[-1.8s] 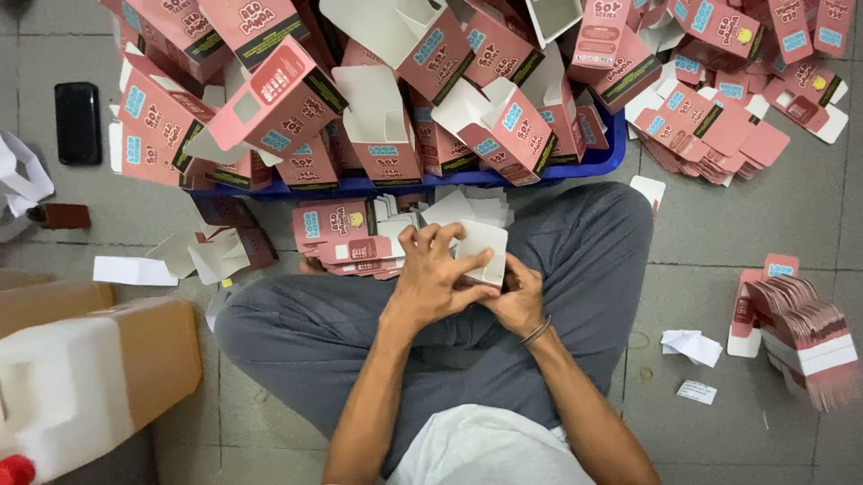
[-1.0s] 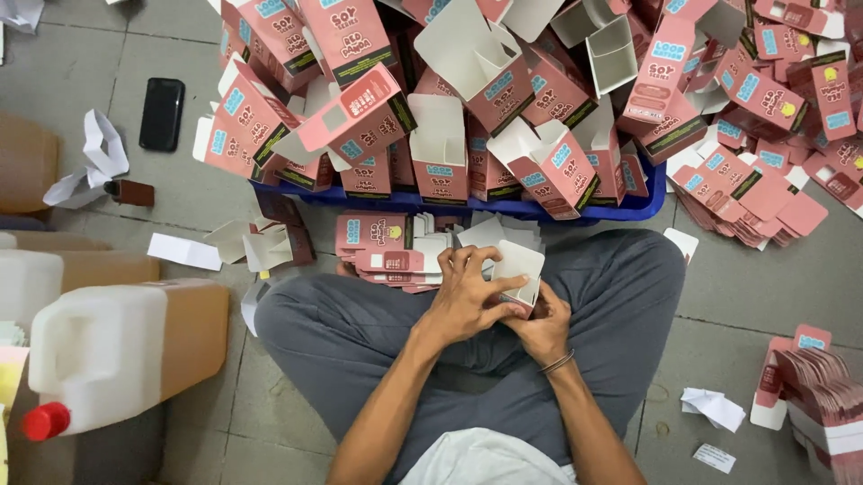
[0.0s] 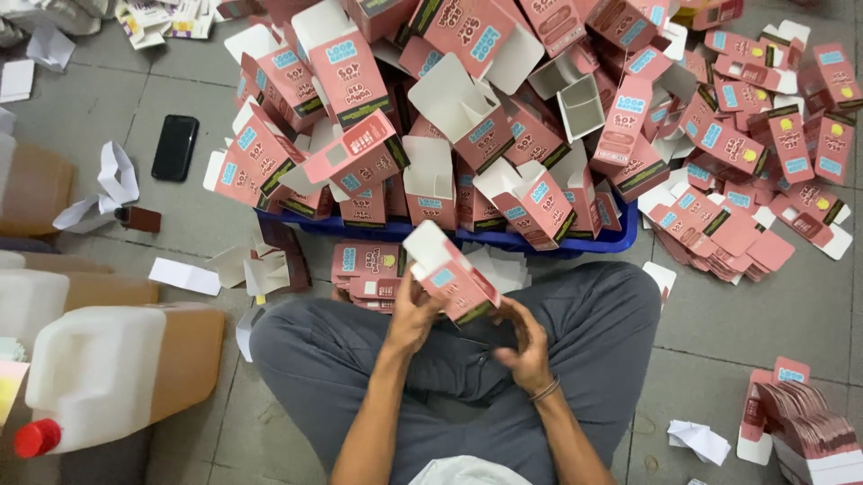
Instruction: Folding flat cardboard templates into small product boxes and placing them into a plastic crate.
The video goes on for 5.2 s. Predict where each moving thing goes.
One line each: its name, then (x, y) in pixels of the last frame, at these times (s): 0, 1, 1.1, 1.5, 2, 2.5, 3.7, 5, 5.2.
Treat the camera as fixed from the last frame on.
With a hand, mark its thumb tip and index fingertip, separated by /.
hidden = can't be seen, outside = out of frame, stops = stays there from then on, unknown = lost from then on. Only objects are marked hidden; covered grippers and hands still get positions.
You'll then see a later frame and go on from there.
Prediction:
pink cardboard product box: (371, 265) (371, 265) (371, 265) (371, 265) (381, 268) (477, 283) (490, 323) (484, 329) (479, 328)
left hand: (451, 298)/(430, 259) (577, 243)/(569, 218) (530, 273)/(525, 254) (373, 290)/(375, 281) (394, 288)/(392, 252) (494, 315)/(469, 265) (494, 326)/(489, 302) (492, 300)/(492, 292) (488, 297)/(490, 289)
right hand: (495, 354)/(500, 298) (510, 317)/(507, 295) (507, 316)/(510, 303) (506, 319)/(510, 324) (504, 320)/(508, 320) (491, 333)/(510, 295) (501, 330)/(503, 307) (497, 327)/(518, 299) (492, 330)/(510, 299)

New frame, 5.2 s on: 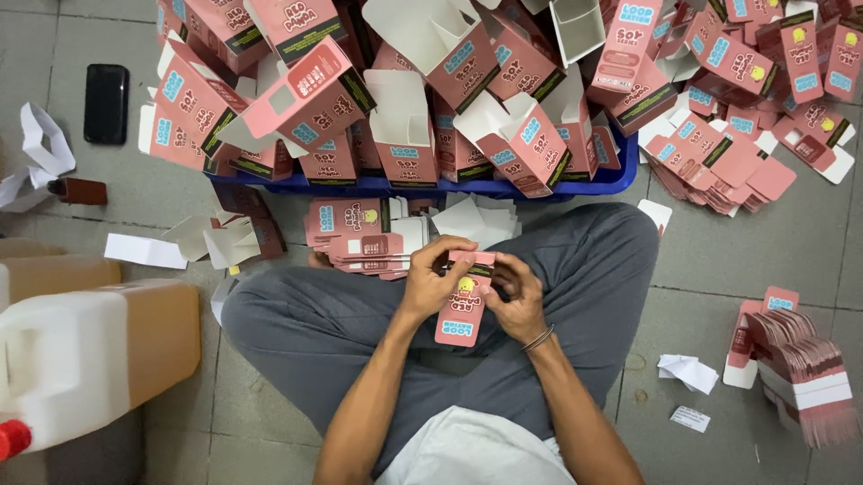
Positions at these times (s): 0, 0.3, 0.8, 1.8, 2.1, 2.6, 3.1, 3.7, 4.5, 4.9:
pink cardboard product box: (464, 296) (467, 298) (465, 299) (479, 303) (479, 301) (479, 300) (486, 296) (516, 289) (567, 257) (564, 254)
left hand: (472, 259)/(474, 250) (470, 256)/(472, 252) (472, 261)/(470, 251) (463, 255)/(481, 243) (470, 264)/(486, 252) (481, 281)/(484, 239) (473, 283)/(467, 231) (480, 260)/(488, 264) (473, 253)/(458, 211) (467, 239)/(454, 211)
right hand: (479, 290)/(497, 255) (481, 286)/(493, 254) (480, 285)/(490, 255) (487, 277)/(493, 254) (481, 275)/(488, 254) (490, 268)/(493, 251) (502, 259)/(516, 231) (501, 312)/(513, 267) (539, 286)/(565, 270) (538, 284)/(565, 267)

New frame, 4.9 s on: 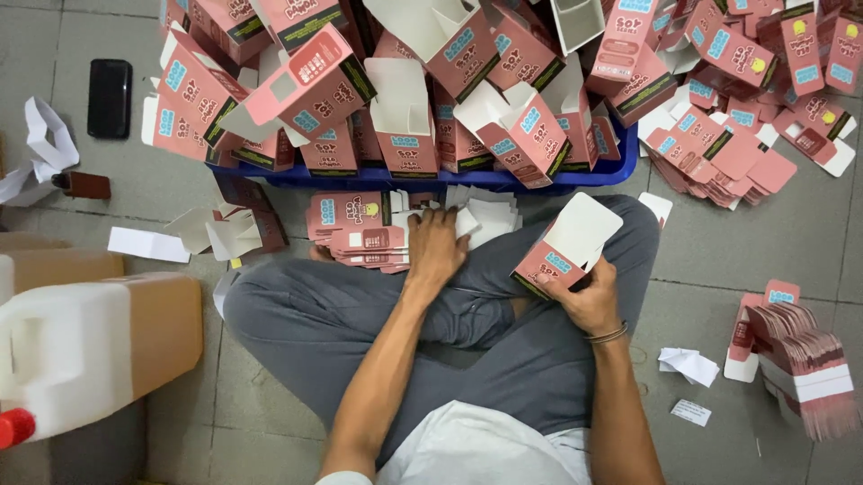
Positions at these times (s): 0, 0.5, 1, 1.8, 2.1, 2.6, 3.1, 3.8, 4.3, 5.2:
pink cardboard product box: (564, 251) (502, 258) (465, 263) (479, 252) (484, 248) (476, 257) (466, 259) hidden hidden hidden
white cardboard divider insert: (464, 222) (458, 238) (467, 246) (481, 253) (487, 252) hidden hidden hidden hidden hidden
left hand: (467, 236)/(454, 209) (458, 263)/(445, 209) (469, 271)/(459, 225) (501, 294)/(502, 243) (503, 286)/(508, 239) (491, 292)/(493, 259) (444, 286)/(432, 219) (636, 46)/outside (448, 230)/(436, 219) (371, 225)/(374, 193)
right hand: (538, 280)/(564, 264) (489, 297)/(509, 258) (466, 301)/(482, 268) (474, 288)/(488, 259) (474, 291)/(489, 258) (477, 297)/(496, 258) (513, 318)/(505, 219) (507, 259)/(510, 223) (505, 262)/(509, 226) (502, 265)/(509, 270)

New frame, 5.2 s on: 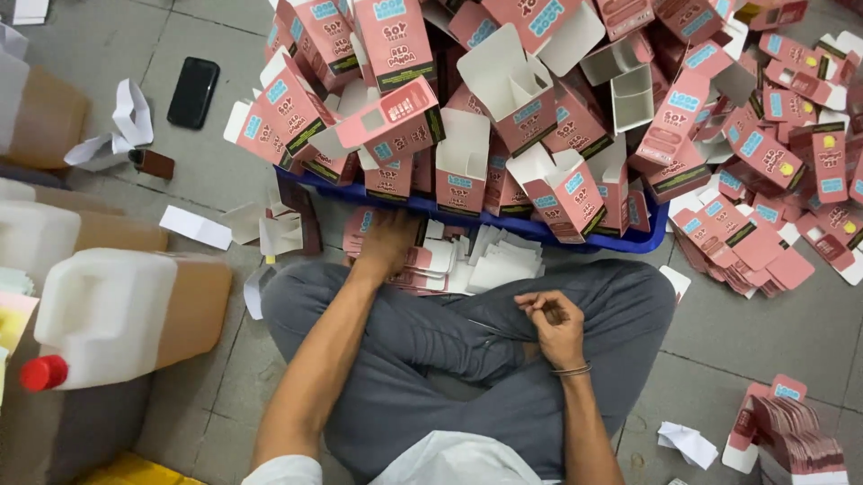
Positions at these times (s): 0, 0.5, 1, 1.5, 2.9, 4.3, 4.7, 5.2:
pink cardboard product box: (387, 237) (393, 237) (520, 252) (553, 271) (537, 325) (575, 344) (590, 321) (629, 320)
left hand: (407, 247)/(415, 219) (399, 253)/(415, 222) (532, 290)/(499, 236) (548, 308)/(517, 258) (533, 303)/(524, 291) (531, 341)/(537, 278) (558, 343)/(562, 297) (484, 277)/(476, 249)
right hand: (529, 306)/(535, 311) (528, 304)/(535, 302) (526, 306)/(546, 280) (532, 300)/(565, 274) (534, 331)/(553, 296) (590, 303)/(596, 276) (664, 364)/(609, 317) (641, 326)/(701, 311)

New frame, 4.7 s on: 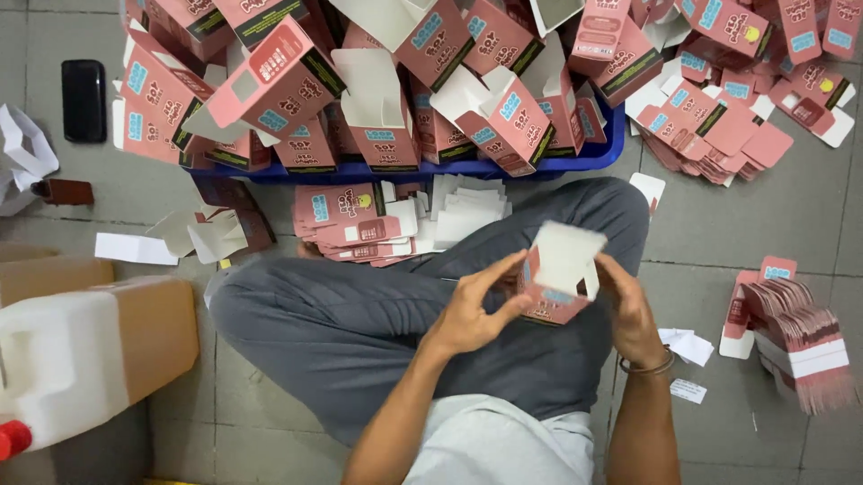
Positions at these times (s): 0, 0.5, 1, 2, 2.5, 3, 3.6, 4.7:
pink cardboard product box: (560, 276) (601, 268) (601, 268) (601, 268) (573, 265) (485, 287) (497, 296) (518, 310)
white cardboard divider insert: (461, 225) (466, 226) (495, 257) (443, 291) (450, 289) (473, 279) (495, 305) (531, 338)
left hand: (530, 305)/(527, 254) (453, 239)/(438, 210) (467, 276)/(480, 269) (418, 304)/(400, 245) (433, 292)/(420, 234) (475, 301)/(454, 247) (490, 320)/(495, 279) (509, 348)/(524, 327)
right hand: (646, 304)/(587, 258) (620, 264)/(684, 234) (494, 283)/(511, 245) (560, 299)/(636, 284) (538, 289)/(591, 267) (473, 312)/(500, 273) (480, 322)/(505, 265) (495, 328)/(515, 290)

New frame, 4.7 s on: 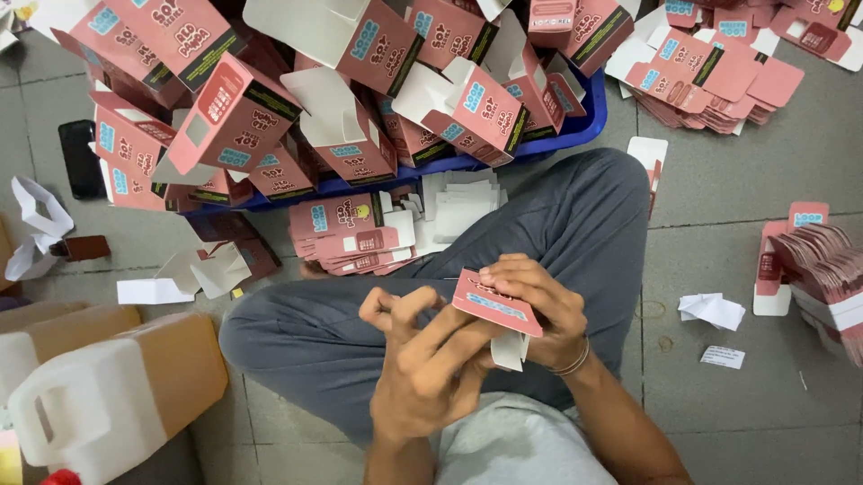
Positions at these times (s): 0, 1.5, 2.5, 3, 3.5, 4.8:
pink cardboard product box: (496, 313) (503, 318) (490, 156) hidden hidden hidden
white cardboard divider insert: (504, 345) (498, 327) hidden hidden hidden hidden
left hand: (490, 354)/(499, 332) (485, 378)/(449, 325) (468, 189)/(467, 161) unknown
right hand: (481, 330)/(493, 291) (484, 337)/(503, 283) (589, 226)/(590, 230) (585, 213)/(592, 221) (581, 217)/(586, 221) (569, 224)/(578, 241)

